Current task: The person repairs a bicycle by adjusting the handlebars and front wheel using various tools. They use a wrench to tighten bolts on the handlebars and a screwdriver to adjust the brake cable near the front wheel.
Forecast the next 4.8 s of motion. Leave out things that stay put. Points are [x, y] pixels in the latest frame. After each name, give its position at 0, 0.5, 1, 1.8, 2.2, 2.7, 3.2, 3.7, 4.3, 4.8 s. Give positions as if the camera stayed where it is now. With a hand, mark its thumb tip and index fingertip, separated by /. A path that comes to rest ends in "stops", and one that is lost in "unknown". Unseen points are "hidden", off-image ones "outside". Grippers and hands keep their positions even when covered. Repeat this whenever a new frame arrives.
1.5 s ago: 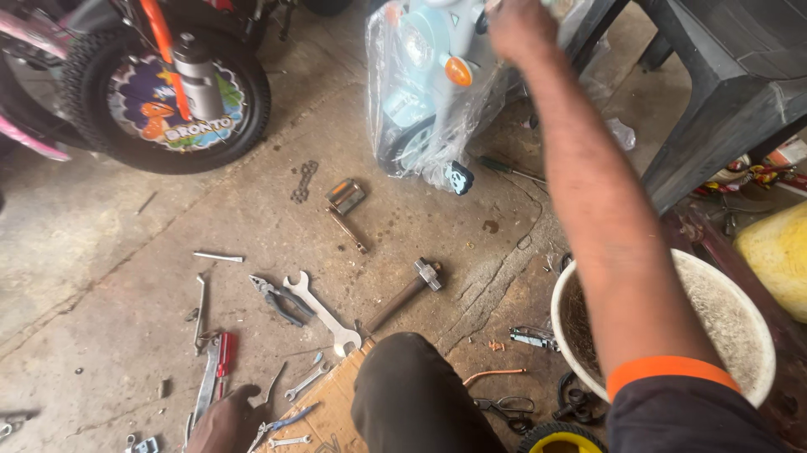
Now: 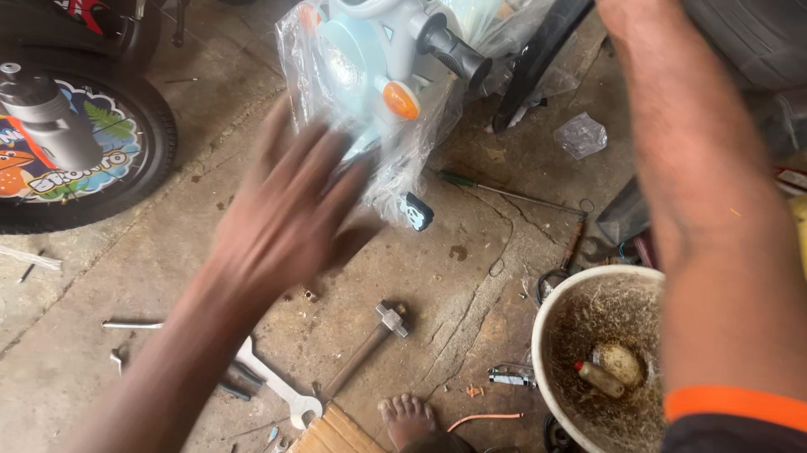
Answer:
light blue toy scooter in plastic wrap: [397, 82] [392, 76] [357, 94] [306, 257] [296, 317] [262, 304] [234, 314] [247, 305] [262, 305] [266, 311]
black plastic chair: hidden [743, 69] [803, 55] [650, 244] stops
left hand: [368, 230]/[357, 158] [438, 88]/[429, 55] [380, 128]/[357, 127] [361, 403]/[327, 378] outside [212, 447]/outside outside/[118, 445] [254, 420]/[219, 414] [264, 428]/[236, 436] outside

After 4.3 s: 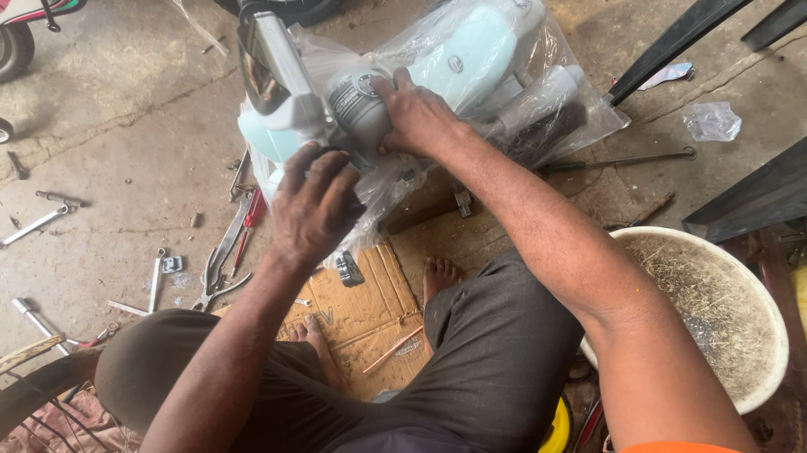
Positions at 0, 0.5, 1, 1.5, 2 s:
left hand: [361, 188]/[354, 166] [352, 200]/[346, 176] [358, 201]/[355, 171] [332, 194]/[326, 178] [304, 197]/[299, 187]
right hand: [388, 153]/[380, 82] [392, 150]/[380, 77] [391, 148]/[383, 73] [403, 140]/[399, 79] [386, 109]/[388, 97]

